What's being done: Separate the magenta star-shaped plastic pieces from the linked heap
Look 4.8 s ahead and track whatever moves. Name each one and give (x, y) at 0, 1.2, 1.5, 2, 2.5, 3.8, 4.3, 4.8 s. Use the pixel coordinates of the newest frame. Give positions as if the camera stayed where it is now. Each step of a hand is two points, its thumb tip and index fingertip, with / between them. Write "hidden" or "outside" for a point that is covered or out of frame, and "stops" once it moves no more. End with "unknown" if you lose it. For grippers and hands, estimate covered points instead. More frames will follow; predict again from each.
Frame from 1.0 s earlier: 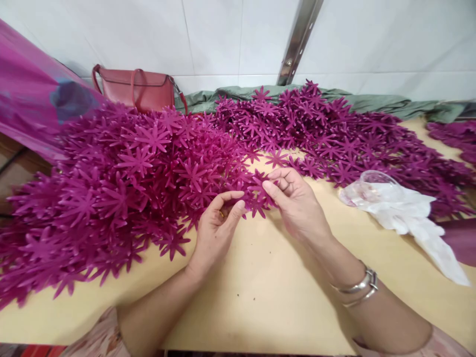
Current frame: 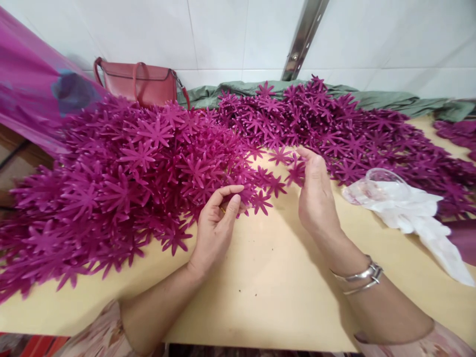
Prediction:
magenta star-shaped plastic piece stack: (245, 193) (249, 197) (247, 198) (245, 190) (243, 191) (245, 195) (245, 193) (250, 183)
left hand: (240, 196)/(243, 189) (248, 196)/(246, 201) (249, 197)/(245, 203) (242, 193)/(237, 202) (241, 195)/(239, 189) (239, 193)/(240, 199) (236, 191)/(241, 188) (252, 204)/(258, 192)
right hand: (315, 159)/(293, 150) (254, 192)/(252, 198) (250, 196)/(251, 194) (264, 180)/(266, 186) (277, 167)/(270, 170) (268, 176)/(267, 159) (268, 175)/(270, 179) (280, 168)/(281, 190)

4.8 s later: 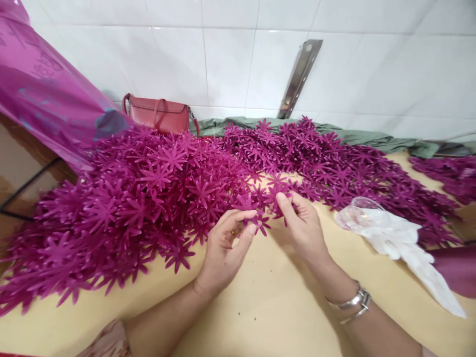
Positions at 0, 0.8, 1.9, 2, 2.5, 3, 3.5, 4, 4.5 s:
magenta star-shaped plastic piece stack: (251, 206) (247, 213) (261, 211) (256, 217) (254, 213) hidden hidden hidden hidden
magenta star-shaped plastic piece cluster: hidden hidden hidden hidden (281, 200) (265, 192) stops
left hand: (253, 225)/(258, 214) (247, 209)/(242, 216) (250, 215)/(250, 207) (253, 219)/(254, 214) (247, 220)/(242, 205) (251, 192)/(251, 178) (258, 196)/(253, 184) (253, 192)/(253, 191) (263, 196)/(249, 186)
right hand: (277, 194)/(279, 213) (280, 194)/(283, 200) (274, 198)/(275, 222) (258, 207)/(264, 232) (294, 197)/(293, 196) (282, 198)/(282, 197) (272, 189)/(275, 195) (274, 193)/(277, 198) (278, 192)/(279, 183)

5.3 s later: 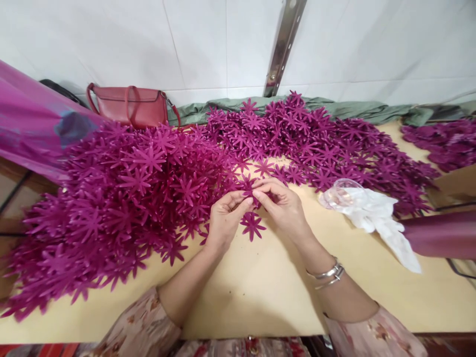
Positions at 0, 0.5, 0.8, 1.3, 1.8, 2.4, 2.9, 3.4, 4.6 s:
left hand: (255, 199)/(250, 194) (253, 198)/(250, 199) (251, 196)/(248, 198) (244, 193)/(237, 196) (239, 190)/(232, 189) (247, 194)/(237, 186) (237, 188)/(233, 189) (248, 195)/(244, 200) (249, 196)/(250, 198)
right hand: (254, 191)/(253, 195) (256, 193)/(256, 202) (251, 195)/(253, 196) (278, 176)/(279, 179) (266, 182)/(267, 177) (250, 192)/(257, 198) (259, 188)/(261, 181) (253, 191)/(252, 196) (258, 188)/(256, 193)

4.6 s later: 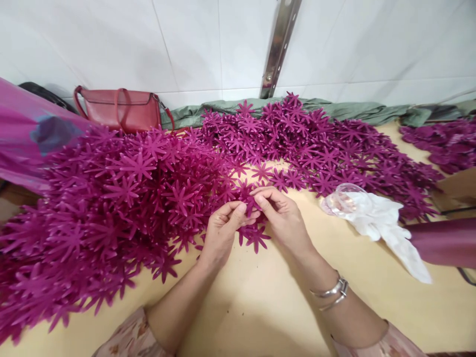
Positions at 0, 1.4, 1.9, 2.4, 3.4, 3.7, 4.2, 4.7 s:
left hand: (246, 205)/(248, 206) (237, 198)/(231, 192) (241, 202)/(229, 192) (239, 200)/(226, 193) (245, 205)/(232, 192) (243, 203)/(231, 195) (238, 200)/(225, 194) (238, 200)/(230, 192)
right hand: (256, 195)/(253, 201) (265, 189)/(265, 191) (246, 203)/(262, 210) (269, 188)/(266, 179) (247, 206)/(258, 211) (254, 199)/(265, 207) (265, 190)/(273, 185) (254, 200)/(252, 200)

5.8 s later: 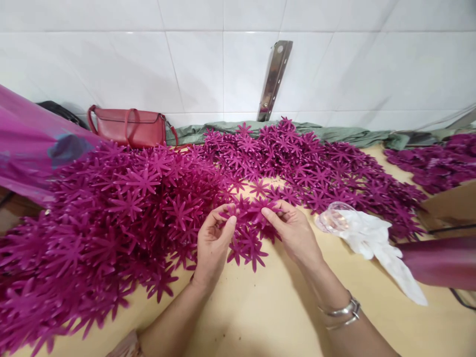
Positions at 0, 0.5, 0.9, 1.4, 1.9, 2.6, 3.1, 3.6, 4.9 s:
magenta star-shaped plastic piece cluster: (251, 210) (248, 213) (244, 215) (238, 212) (247, 217) (245, 217) (243, 215) (243, 210) hidden
left hand: (234, 216)/(230, 222) (241, 219)/(245, 216) (238, 218)/(238, 221) (237, 215)/(225, 197) (241, 219)/(235, 214) (248, 223)/(241, 209) (247, 222)/(239, 215) (245, 220)/(239, 218) (235, 222)/(233, 211)
right hand: (261, 210)/(264, 214) (249, 218)/(256, 230) (265, 206)/(264, 202) (268, 206)/(268, 216) (267, 208)/(266, 198) (253, 217)/(249, 216) (252, 222)/(249, 214) (247, 222)/(246, 221) (274, 208)/(272, 201)

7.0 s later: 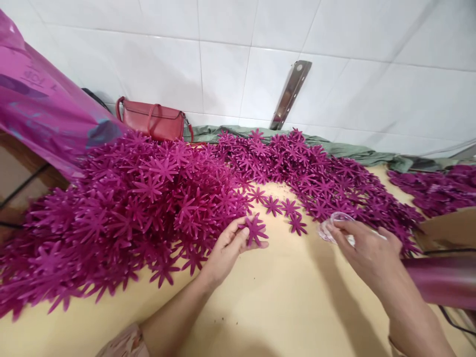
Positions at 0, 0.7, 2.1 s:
left hand: (250, 227)/(256, 219) (237, 219)/(250, 215) (247, 222)/(250, 217)

